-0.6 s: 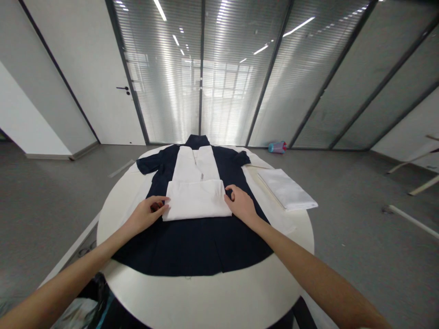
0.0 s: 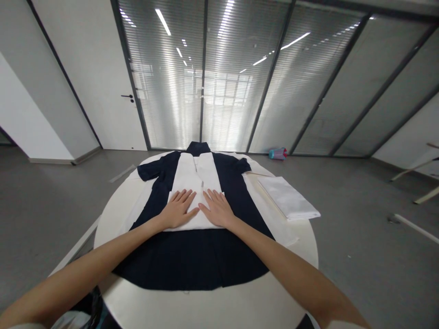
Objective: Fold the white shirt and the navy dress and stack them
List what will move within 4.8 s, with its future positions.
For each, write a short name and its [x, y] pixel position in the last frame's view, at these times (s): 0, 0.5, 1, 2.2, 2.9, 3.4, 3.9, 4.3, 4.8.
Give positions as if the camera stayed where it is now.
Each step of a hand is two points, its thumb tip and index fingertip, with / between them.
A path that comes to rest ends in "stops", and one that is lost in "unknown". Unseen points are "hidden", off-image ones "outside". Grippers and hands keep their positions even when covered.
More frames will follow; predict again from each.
right hand: [199, 204]/[204, 192] [197, 208]/[199, 194] [199, 207]/[201, 194] [216, 201]/[218, 190] [220, 176]/[220, 173] [218, 160]/[218, 162] [212, 164]/[213, 164] [208, 177]/[209, 177] [210, 178]/[210, 176]

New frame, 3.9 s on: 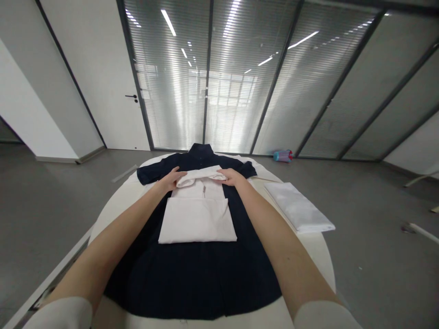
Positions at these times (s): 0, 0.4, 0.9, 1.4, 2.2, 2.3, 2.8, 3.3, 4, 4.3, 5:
left hand: [188, 172]/[182, 167] [187, 179]/[185, 171] [189, 179]/[187, 171] [189, 181]/[187, 174] [187, 182]/[184, 173] [186, 183]/[183, 173] [188, 189]/[185, 179] [188, 189]/[186, 182] [186, 174]/[186, 170] [196, 180]/[198, 174] [192, 182]/[192, 174]
right hand: [215, 168]/[216, 168] [211, 182]/[211, 181] [212, 183]/[213, 181] [213, 183]/[212, 181] [214, 182]/[216, 186] [213, 183]/[216, 187] [214, 186]/[217, 186] unknown

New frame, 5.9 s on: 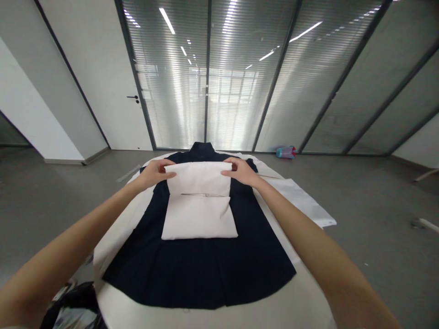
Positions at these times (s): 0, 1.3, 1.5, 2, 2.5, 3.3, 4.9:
white shirt: [199, 200] [199, 218] [199, 218] [199, 218] [199, 217] [252, 195] [299, 199]
right hand: [221, 172]/[221, 166] [189, 204]/[192, 190] [199, 217]/[204, 197] [194, 207]/[198, 193] [221, 202]/[227, 199] [276, 205]/[277, 197] [301, 180]/[297, 183]

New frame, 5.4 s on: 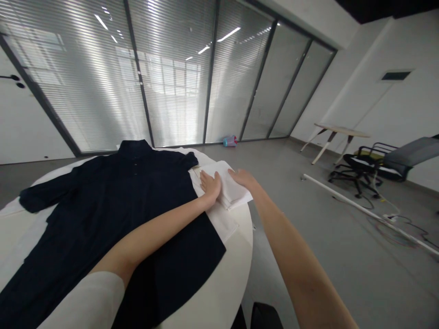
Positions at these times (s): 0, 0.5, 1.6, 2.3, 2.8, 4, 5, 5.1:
navy dress: [125, 213] [125, 213] [125, 213] [125, 213] [125, 213] [95, 265] [112, 250] [113, 251]
left hand: [215, 171]/[204, 167] [229, 167]/[231, 171] [228, 172]/[231, 170] [96, 181]/[94, 173] [58, 189]/[59, 183] outside outside outside
right hand: [228, 170]/[235, 173] [224, 175]/[228, 171] [222, 195]/[236, 184] [182, 164]/[180, 161] unknown

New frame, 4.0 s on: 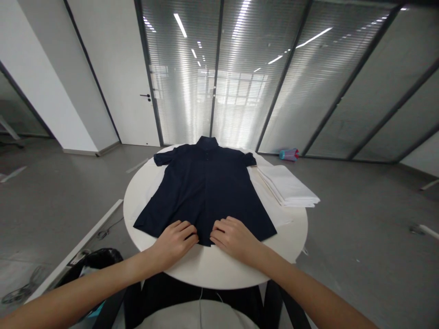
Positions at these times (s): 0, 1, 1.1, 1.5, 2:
left hand: [197, 239]/[197, 241] [143, 219]/[145, 215] [142, 216]/[142, 213] [138, 220]/[142, 218] [150, 221]/[151, 219]
right hand: [211, 238]/[213, 240] [272, 227]/[268, 220] [272, 224]/[269, 219] [274, 221]/[272, 218] [260, 213]/[258, 214]

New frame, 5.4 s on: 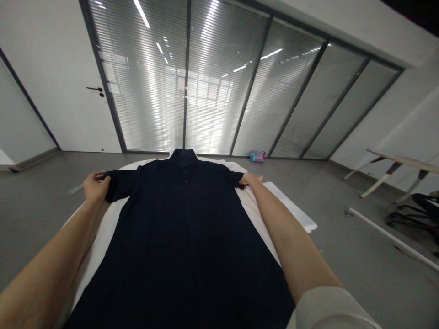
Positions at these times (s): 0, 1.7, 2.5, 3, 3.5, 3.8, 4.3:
left hand: [110, 178]/[105, 173] [147, 176]/[146, 173] [156, 173]/[159, 167] [163, 174]/[159, 165] [170, 181]/[165, 171] [170, 178]/[165, 171] [184, 166]/[184, 165]

